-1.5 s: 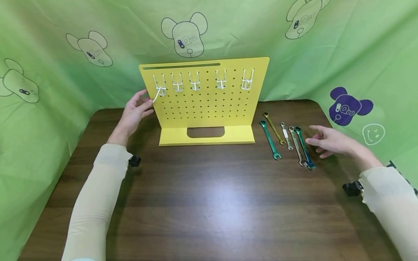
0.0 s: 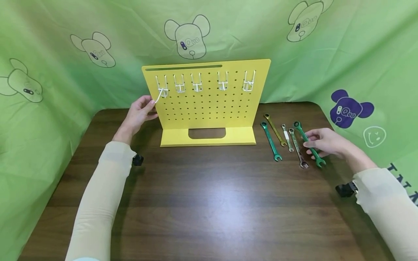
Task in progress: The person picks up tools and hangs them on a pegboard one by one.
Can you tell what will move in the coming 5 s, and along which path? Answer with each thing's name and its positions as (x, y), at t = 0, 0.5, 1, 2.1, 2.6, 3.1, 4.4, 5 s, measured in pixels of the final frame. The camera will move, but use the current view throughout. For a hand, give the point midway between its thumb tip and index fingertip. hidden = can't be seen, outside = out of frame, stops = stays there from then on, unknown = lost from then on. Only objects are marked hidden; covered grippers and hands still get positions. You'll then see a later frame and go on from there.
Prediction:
large green wrench: (310, 144) (291, 128) (237, 116) (172, 126) (173, 119) (171, 114) (168, 106) (168, 106)
right hand: (313, 140) (295, 124) (244, 117) (178, 125) (179, 118) (179, 112) (260, 118) (316, 146)

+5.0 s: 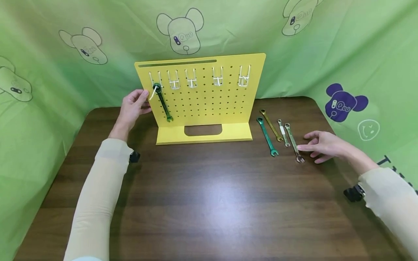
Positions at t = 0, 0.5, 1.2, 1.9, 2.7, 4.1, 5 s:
large silver wrench: (294, 143) (297, 141) (298, 141) (290, 129) (202, 124) (180, 107) (178, 100)
right hand: (311, 140) (309, 142) (305, 145) (299, 130) (213, 126) (190, 107) (198, 114)

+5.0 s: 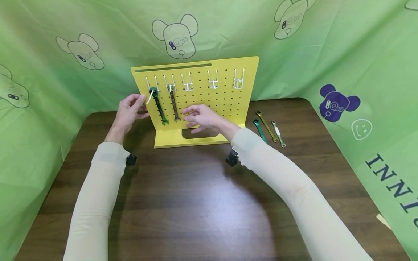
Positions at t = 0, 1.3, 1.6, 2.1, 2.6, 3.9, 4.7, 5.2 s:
small silver wrench with white label: (278, 133) (278, 133) (278, 133) (280, 134) (280, 133) (243, 125) (201, 111) (191, 107)
right hand: (194, 116) (291, 130) (288, 131) (289, 134) (291, 135) (253, 125) (211, 111) (202, 108)

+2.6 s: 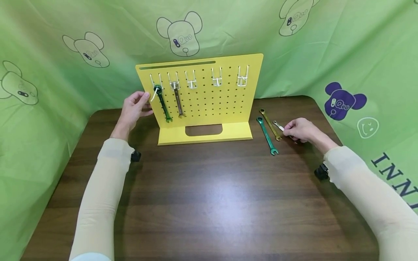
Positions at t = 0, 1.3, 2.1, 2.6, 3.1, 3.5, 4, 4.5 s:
small silver wrench with white label: (284, 131) (246, 123) (204, 109) (195, 105) (193, 102) (194, 98) (193, 94) (193, 94)
right hand: (295, 133) (256, 123) (215, 109) (206, 106) (204, 104) (204, 100) (207, 102) (258, 109)

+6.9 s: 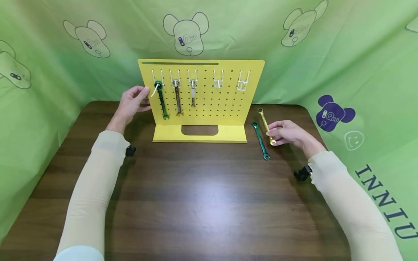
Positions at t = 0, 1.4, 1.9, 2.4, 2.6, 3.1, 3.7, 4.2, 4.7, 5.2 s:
gold wrench: (266, 127) (226, 113) (220, 108) (217, 102) (217, 101) (216, 98) stops
right hand: (277, 132) (237, 121) (231, 115) (227, 110) (228, 109) (235, 107) (270, 127) (268, 139) stops

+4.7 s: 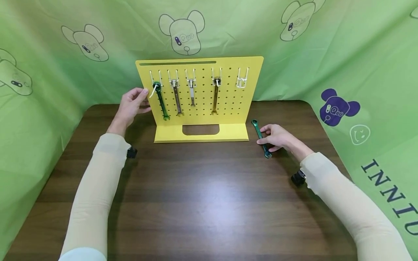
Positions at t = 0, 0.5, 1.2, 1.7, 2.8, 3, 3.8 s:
medium teal-green wrench: (261, 138) (261, 138) (261, 136) (262, 130) (250, 107) (248, 106) (240, 99)
right hand: (269, 137) (269, 135) (268, 134) (269, 128) (258, 106) (256, 107) (251, 105)

